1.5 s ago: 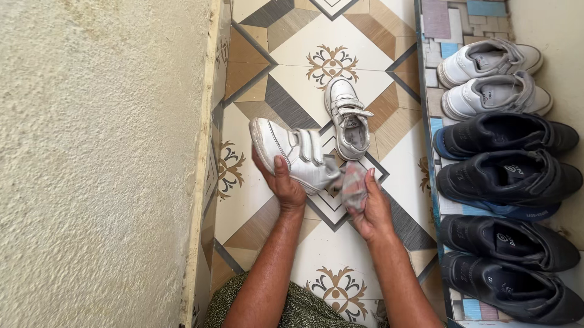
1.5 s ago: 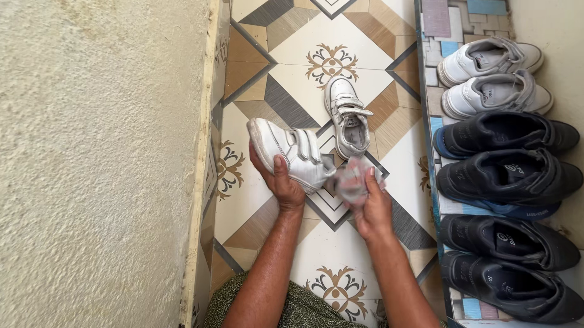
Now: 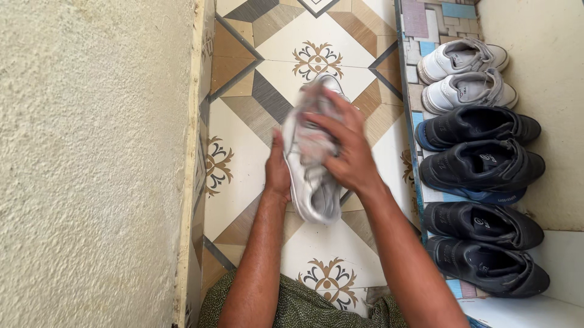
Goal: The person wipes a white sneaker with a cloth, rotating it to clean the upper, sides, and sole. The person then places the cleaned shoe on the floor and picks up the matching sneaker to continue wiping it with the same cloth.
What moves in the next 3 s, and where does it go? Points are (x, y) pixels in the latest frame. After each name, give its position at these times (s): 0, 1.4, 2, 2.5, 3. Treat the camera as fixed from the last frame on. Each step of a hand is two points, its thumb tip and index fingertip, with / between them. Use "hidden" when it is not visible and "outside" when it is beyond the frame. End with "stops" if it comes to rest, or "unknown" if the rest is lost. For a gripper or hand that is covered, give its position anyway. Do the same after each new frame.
white velcro sneaker: (308, 169) (289, 151) (292, 153) (300, 166) (301, 161)
grey and pink cloth: (315, 123) (325, 180) (314, 199) (295, 127) (336, 133)
left hand: (269, 132)/(304, 124) (275, 161)/(253, 132) (254, 142)/(267, 124) (260, 137)/(290, 127) (270, 135)/(289, 139)
right hand: (324, 150)/(314, 119) (317, 178)/(322, 166) (319, 206)/(306, 193) (320, 137)/(297, 129) (343, 144)/(338, 121)

